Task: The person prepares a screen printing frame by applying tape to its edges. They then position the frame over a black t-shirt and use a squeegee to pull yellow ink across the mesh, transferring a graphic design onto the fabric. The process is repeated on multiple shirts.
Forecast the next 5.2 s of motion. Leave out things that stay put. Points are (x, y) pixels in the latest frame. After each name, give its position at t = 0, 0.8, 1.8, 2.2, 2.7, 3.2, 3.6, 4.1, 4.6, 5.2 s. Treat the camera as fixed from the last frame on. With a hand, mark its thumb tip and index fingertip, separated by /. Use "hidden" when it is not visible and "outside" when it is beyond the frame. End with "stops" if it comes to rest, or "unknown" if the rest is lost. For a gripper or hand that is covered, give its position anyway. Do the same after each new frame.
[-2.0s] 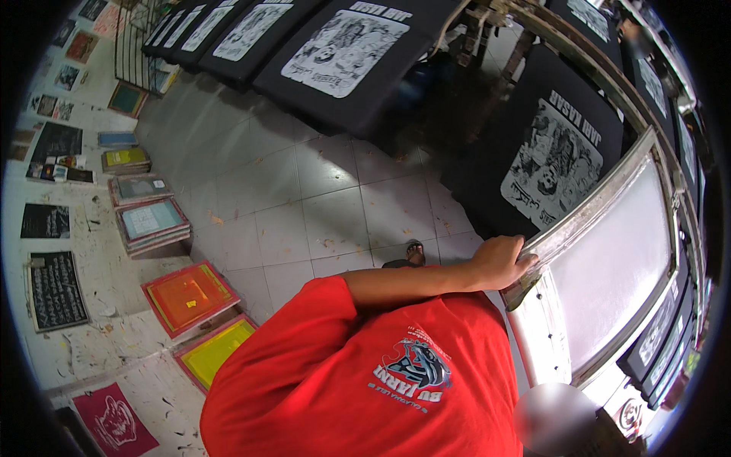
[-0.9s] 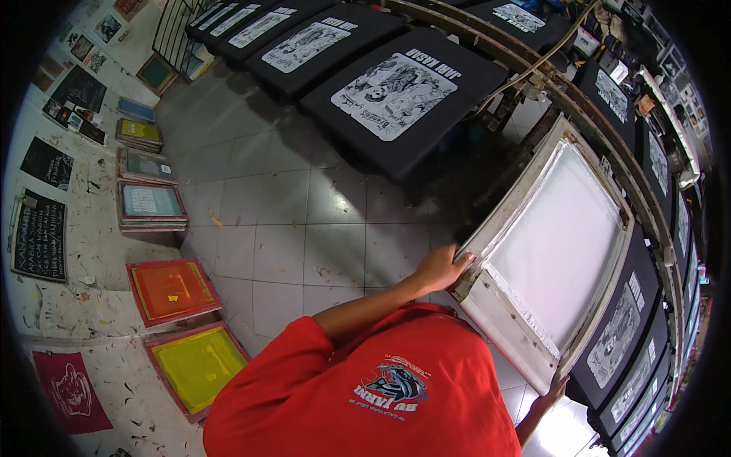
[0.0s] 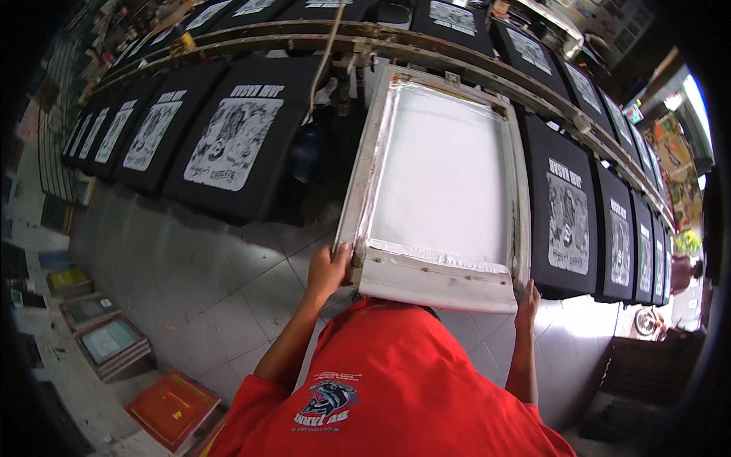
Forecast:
screen printing frame: (442, 183) (448, 179) (402, 158) stops
metal squeegee: (437, 283) (444, 273) (384, 262) stops
left hand: (347, 243)/(342, 249) (357, 235)/(348, 239) (234, 297)/(234, 301) (226, 330)/(229, 338) (220, 309)/(223, 313) (203, 277)/(203, 278) (184, 244)/(184, 242) (145, 224)/(137, 216) (127, 188)/(121, 172) (128, 182)/(125, 167)
right hand: (532, 282)/(523, 283) (535, 276)/(522, 280) (453, 327)/(445, 329) (345, 303)/(348, 303) (326, 309)/(332, 307) (317, 300)/(323, 300) (316, 277)/(317, 279) (280, 259)/(281, 263) (206, 257)/(212, 259) (206, 254)/(213, 256)

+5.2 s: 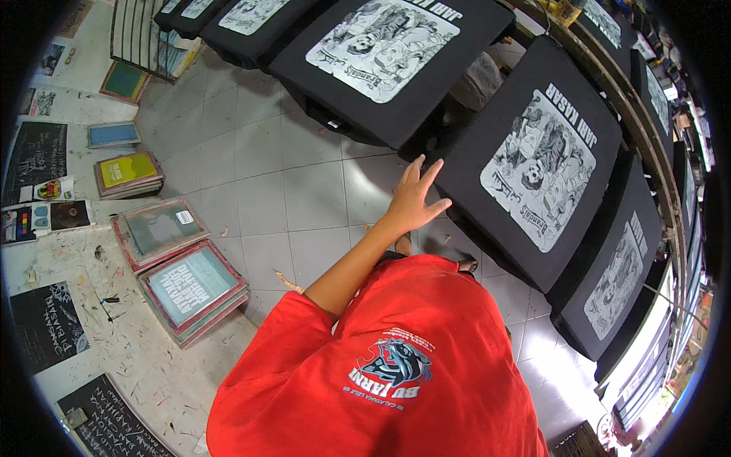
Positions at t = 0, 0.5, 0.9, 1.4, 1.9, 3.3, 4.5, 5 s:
left hand: (448, 204)/(439, 161) (434, 209)/(427, 175) (328, 110)/(301, 92) (328, 98)/(306, 78) (341, 125)/(327, 102) (539, 318)/(539, 315) (541, 362)/(545, 356) (543, 367)/(549, 359)
right hand: (496, 324)/(494, 322) (494, 312)/(492, 311) (494, 308)/(492, 306) (493, 311)/(492, 309) (487, 326)/(487, 324) (528, 388)/(524, 384) (562, 355)/(557, 352) (563, 357)/(560, 351)

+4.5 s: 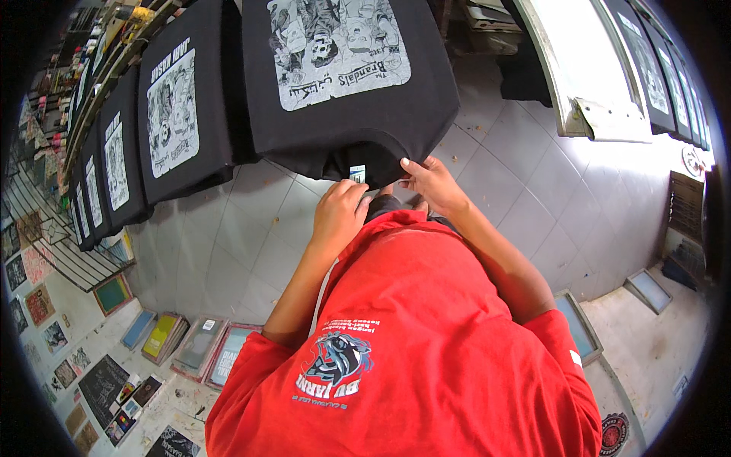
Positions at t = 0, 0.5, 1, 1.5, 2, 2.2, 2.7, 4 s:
metal squeegee: (614, 121) (614, 121) (614, 121) (614, 121) (614, 121) (611, 121) (611, 78) (615, 90)
left hand: (367, 200)/(365, 189) (369, 204)/(364, 189) (373, 202)/(368, 182) (478, 180)/(483, 160) (573, 157)/(585, 124) (576, 144)/(590, 115) (579, 77)/(573, 63) (576, 90)/(581, 77)
right hand: (402, 160)/(400, 163) (408, 160)/(401, 159) (440, 182)/(437, 183) (523, 232)/(523, 229) (621, 178)/(633, 162) (631, 147)/(636, 128) (635, 94)/(632, 82) (638, 103)/(636, 92)

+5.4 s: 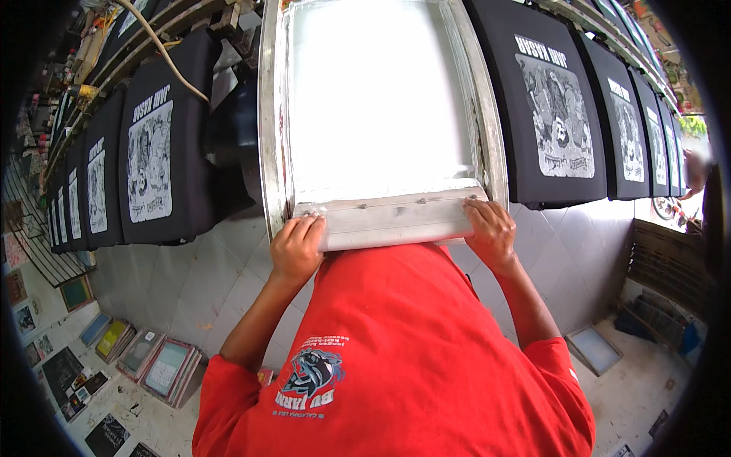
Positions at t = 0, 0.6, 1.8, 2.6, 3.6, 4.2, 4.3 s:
metal squeegee: (391, 221) (392, 224) (380, 83) (390, 111) (392, 228) (385, 119) (384, 113)
left hand: (310, 231)/(321, 217) (311, 242)/(321, 221) (300, 101)/(312, 82) (291, 133)/(299, 111) (312, 242)/(321, 227) (302, 140)/(315, 119) (301, 133)/(314, 111)
right hand: (474, 216)/(467, 205) (476, 222)/(471, 214) (461, 88)/(449, 72) (482, 122)/(481, 106) (476, 231)/(470, 221) (467, 128)/(462, 110) (466, 120)/(460, 102)

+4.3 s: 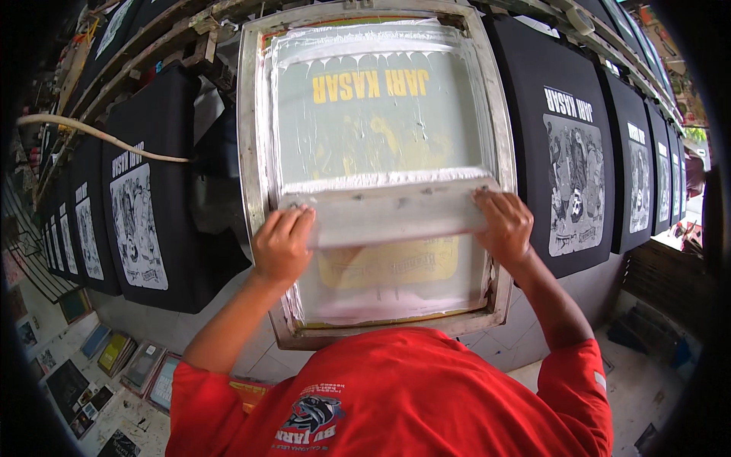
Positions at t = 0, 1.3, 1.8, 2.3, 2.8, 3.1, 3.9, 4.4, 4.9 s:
metal squeegee: (391, 213) (399, 268) (397, 276) (394, 321) (387, 129) (375, 36) (392, 331) (392, 220) (375, 62)
left hand: (297, 231)/(310, 209) (310, 283)/(317, 269) (311, 289)/(313, 280) (314, 326)/(322, 316) (294, 145)/(306, 128) (296, 53)/(292, 42) (315, 336)/(323, 327) (298, 239)/(310, 217) (293, 82)/(291, 63)
right hand: (481, 213)/(479, 195) (483, 261)/(480, 245) (480, 265)/(480, 254) (475, 315)/(470, 308) (475, 138)/(467, 116) (457, 46)/(459, 26) (472, 324)/(468, 319) (484, 217)/(475, 205) (453, 67)/(454, 48)

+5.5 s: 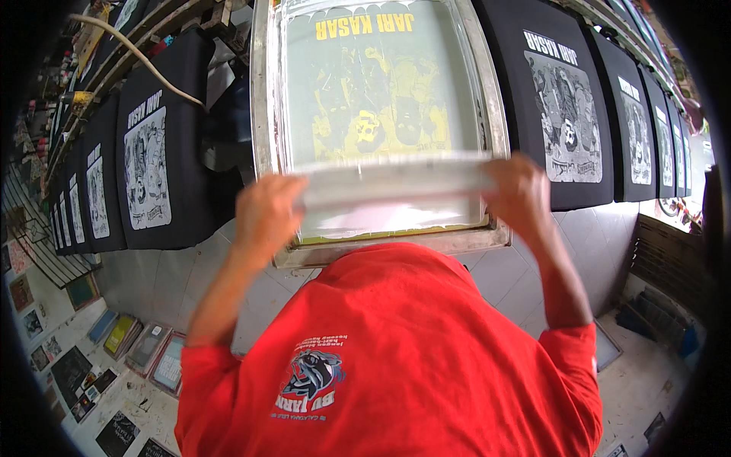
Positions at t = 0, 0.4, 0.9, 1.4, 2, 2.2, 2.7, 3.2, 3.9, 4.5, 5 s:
metal squeegee: (394, 182) (394, 246) (394, 238) (388, 163) (365, 3) outside (397, 221) (393, 237) (397, 235) (396, 225) (405, 254)
left hand: (294, 202)/(301, 179) (313, 253)/(321, 242) (307, 247)/(315, 232) (303, 173)/(311, 163) (299, 23)/(299, 9) (297, 5)/outside (312, 235)/(320, 217) (333, 260)/(329, 236) (295, 239)/(273, 222) (270, 213)/(278, 210) (269, 234)/(272, 230)
right hand: (488, 184)/(486, 166) (474, 243)/(471, 234) (483, 235)/(478, 224) (478, 166)/(469, 153) (435, 12)/outside outside (482, 221)/(476, 209) (456, 249)/(468, 227) (490, 222)/(506, 203) (511, 181)/(508, 195) (531, 204)/(519, 210)

